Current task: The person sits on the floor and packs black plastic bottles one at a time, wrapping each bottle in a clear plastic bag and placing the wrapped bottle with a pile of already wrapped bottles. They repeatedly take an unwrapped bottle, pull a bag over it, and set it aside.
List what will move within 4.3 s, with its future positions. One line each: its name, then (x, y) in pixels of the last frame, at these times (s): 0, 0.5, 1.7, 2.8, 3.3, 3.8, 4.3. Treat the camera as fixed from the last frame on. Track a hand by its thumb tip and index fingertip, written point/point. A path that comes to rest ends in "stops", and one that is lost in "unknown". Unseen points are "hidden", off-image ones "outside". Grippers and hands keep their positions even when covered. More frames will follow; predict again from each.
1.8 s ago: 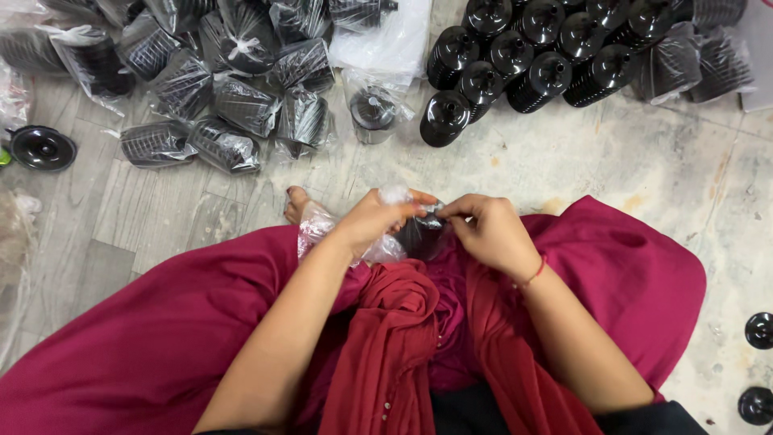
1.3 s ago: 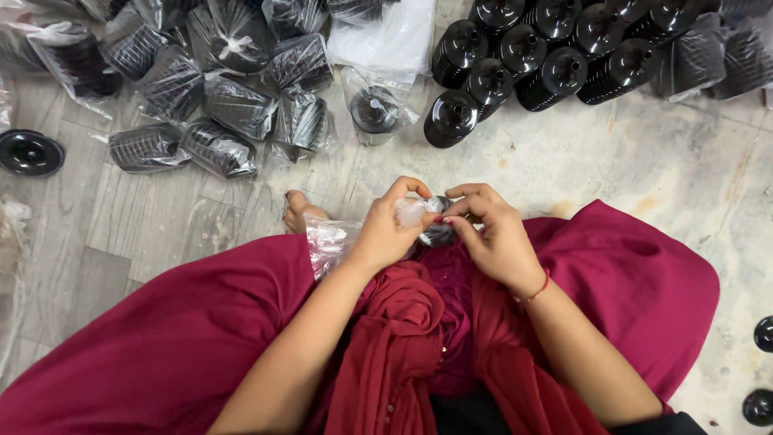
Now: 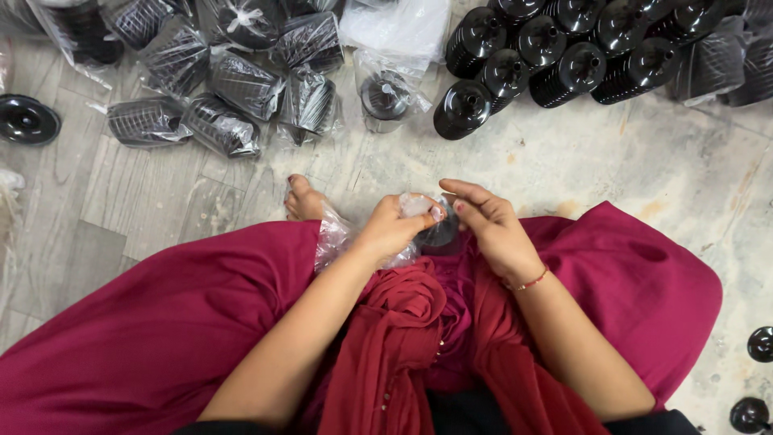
black ribbed bottle in knotted clear bag: (438, 228) (429, 232) (425, 224) (449, 187) (434, 210) (422, 219) (418, 228)
empty clear plastic bag: (341, 239) (337, 239) (334, 234) (324, 235) (332, 221) (323, 225) (318, 229)
left hand: (439, 217)/(441, 212) (431, 215)/(433, 210) (422, 220)/(420, 210) (417, 209)/(422, 197) (427, 224)/(437, 219) (423, 215)/(427, 212) (423, 217)/(423, 212)
right hand: (455, 208)/(441, 188) (445, 209)/(444, 202) (431, 228)/(427, 222) (467, 187)/(471, 188) (450, 185)/(455, 186) (442, 212)/(440, 219) (436, 219)/(427, 197)

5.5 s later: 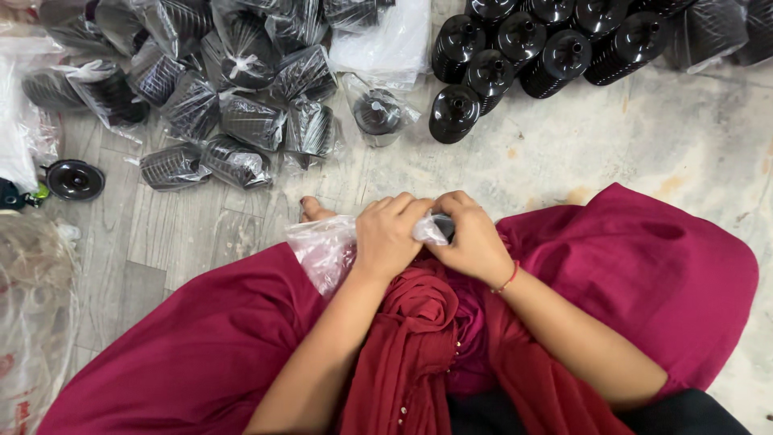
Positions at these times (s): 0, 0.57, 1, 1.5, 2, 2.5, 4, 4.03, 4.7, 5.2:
black ribbed bottle in knotted clear bag: (441, 228) (450, 230) (450, 228) (453, 232) (457, 231) (453, 225) (280, 72) stops
black ribbed bottle in loose clear bag: (377, 116) (377, 116) (377, 116) (377, 116) (377, 116) (377, 116) (354, 91) (350, 93) (332, 94) (332, 94)
unwrapped black plastic bottle: (454, 114) (454, 114) (454, 114) (454, 114) (454, 114) (454, 114) (454, 174) (452, 170) (441, 143) (441, 143)
empty clear plastic bag: (329, 249) (330, 242) (329, 246) (328, 236) (326, 242) (327, 238) (394, 192) (392, 191) (394, 190) (431, 220)
left hand: (422, 221)/(427, 209) (431, 219)/(430, 215) (433, 229)/(431, 213) (431, 233)/(432, 226) (434, 233)/(436, 223) (433, 227)/(436, 220) (388, 121)/(389, 115) (383, 117)/(383, 112) (365, 119)/(391, 104) (427, 159)/(432, 121)
right hand: (431, 237)/(434, 212) (452, 210)/(447, 211) (449, 223)/(441, 215) (455, 230)/(445, 222) (476, 209)/(470, 196) (463, 216)/(457, 215) (464, 201)/(456, 173) (461, 199)/(452, 171) (428, 186)/(442, 140) (444, 194)/(448, 177)

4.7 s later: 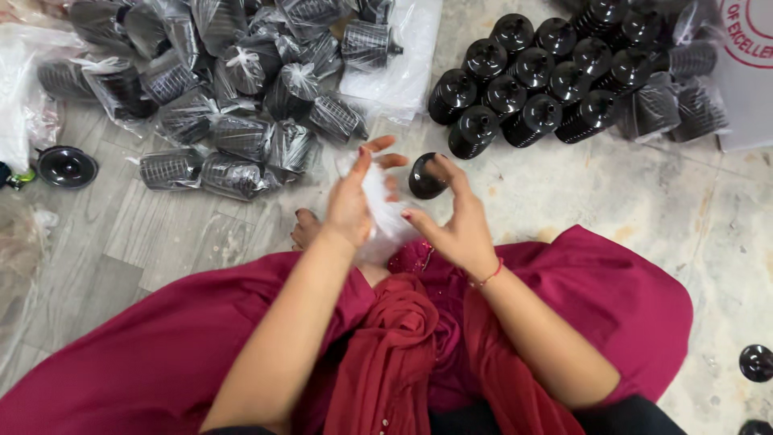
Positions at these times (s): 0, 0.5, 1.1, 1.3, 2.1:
empty clear plastic bag: (382, 215) (413, 246) (425, 258) (426, 257) (430, 244)
left hand: (363, 146)/(387, 137) (415, 189)/(423, 156) (415, 198)/(414, 191) (416, 197)/(413, 196) (415, 197)/(401, 195)
right hand: (414, 214)/(431, 173) (428, 224)/(433, 208) (474, 193)/(469, 192) (477, 197)/(472, 196) (459, 178)/(476, 185)

